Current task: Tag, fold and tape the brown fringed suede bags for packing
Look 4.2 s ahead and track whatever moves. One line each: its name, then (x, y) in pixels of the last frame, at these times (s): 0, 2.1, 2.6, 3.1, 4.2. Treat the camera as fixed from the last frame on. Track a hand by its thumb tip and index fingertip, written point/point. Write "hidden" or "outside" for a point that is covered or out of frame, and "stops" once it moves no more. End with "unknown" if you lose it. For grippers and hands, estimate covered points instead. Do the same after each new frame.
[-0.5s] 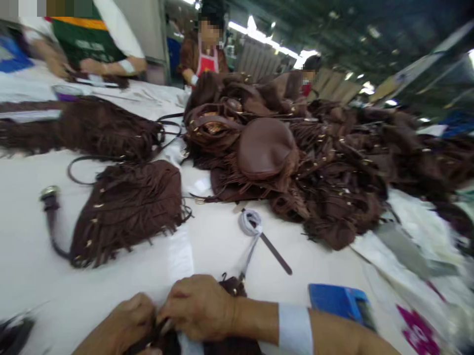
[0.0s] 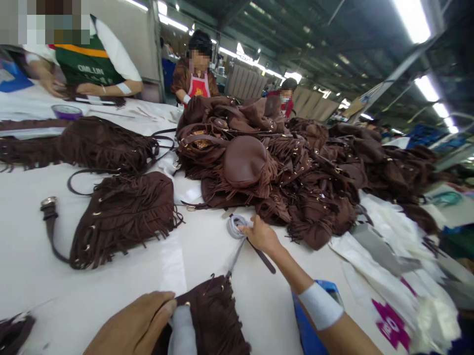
brown fringed suede bag: hidden (209, 315) (213, 321) (203, 335) outside
right hand: (241, 227)/(249, 223) (208, 331)/(198, 325) (207, 333)/(193, 313) (200, 349)/(201, 325) outside/(231, 313)

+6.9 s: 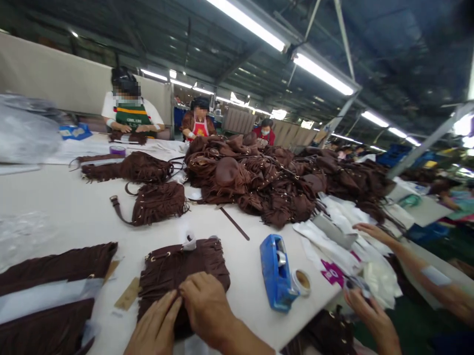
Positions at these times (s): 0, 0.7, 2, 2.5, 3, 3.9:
brown fringed suede bag: (184, 284) (186, 285) (193, 273) (184, 277) (181, 282) (172, 280)
left hand: (163, 332)/(183, 301) (222, 239)/(216, 236) (215, 277)/(218, 258) unknown
right hand: (186, 295)/(179, 289) (229, 287)/(225, 276) (244, 256)/(239, 245) (204, 243)/(207, 247) (205, 242)/(200, 241) (195, 270)/(189, 261)

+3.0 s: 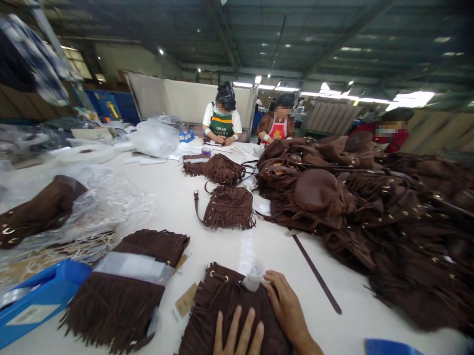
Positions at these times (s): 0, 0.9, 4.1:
brown fringed suede bag: (233, 320) (225, 316) outside
left hand: (256, 343)/(262, 328) outside/(250, 319) outside
right hand: (269, 284)/(263, 278) (252, 325)/(246, 302) outside

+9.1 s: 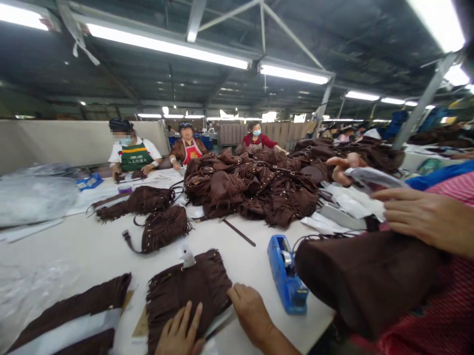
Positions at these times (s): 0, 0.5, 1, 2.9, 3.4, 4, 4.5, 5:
brown fringed suede bag: (189, 296) (187, 293) (185, 290) (187, 292) (186, 284) (185, 287) (185, 296) (184, 297)
right hand: (236, 294)/(231, 297) (231, 294)/(225, 281) (224, 309)/(215, 278) (222, 283)/(226, 282) (202, 276)/(201, 262) (203, 283)/(197, 272) (190, 264)/(183, 261) (196, 277)/(185, 274)

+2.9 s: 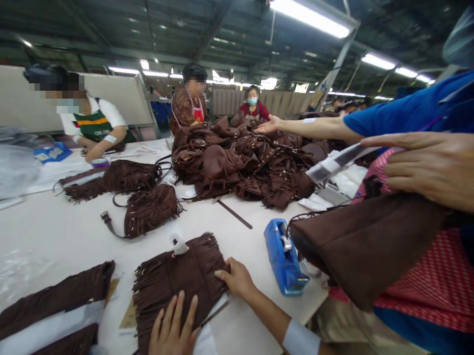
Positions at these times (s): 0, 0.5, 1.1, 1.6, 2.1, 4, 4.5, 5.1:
right hand: (219, 274)/(223, 272) (196, 269)/(195, 255) (198, 275)/(191, 264) (183, 257)/(174, 254) (190, 270)/(178, 267) (164, 217)/(165, 213) (176, 221)/(178, 217) (177, 214)/(179, 211)

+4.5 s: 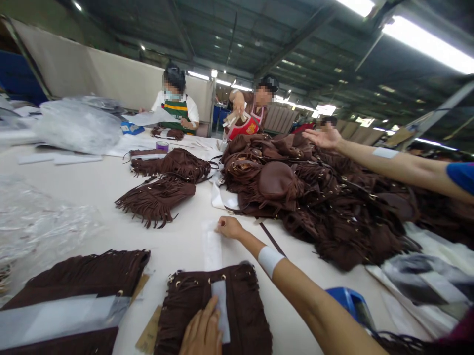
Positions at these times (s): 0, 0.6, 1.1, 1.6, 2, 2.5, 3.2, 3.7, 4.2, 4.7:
brown fringed suede bag: (213, 316) (213, 340) (210, 338) (214, 328) (212, 343) (211, 346) outside stops
translucent white paper strip: (213, 247) (213, 243) (211, 240) (214, 238) (219, 236) (220, 300) (219, 310) (222, 316) (221, 310) (221, 315)
left hand: (217, 330)/(220, 313) (219, 335)/(222, 307) (213, 331)/(219, 306) (215, 333)/(223, 307) (216, 335)/(222, 309) (216, 343)/(223, 320) (208, 346)/(223, 316) (214, 348)/(225, 324) (213, 351)/(229, 331) outside/(230, 336)
right hand: (216, 231)/(218, 226) (220, 225)/(222, 221) (220, 220)/(223, 217) (222, 211)/(225, 208) (228, 214)/(231, 219) outside outside outside outside outside

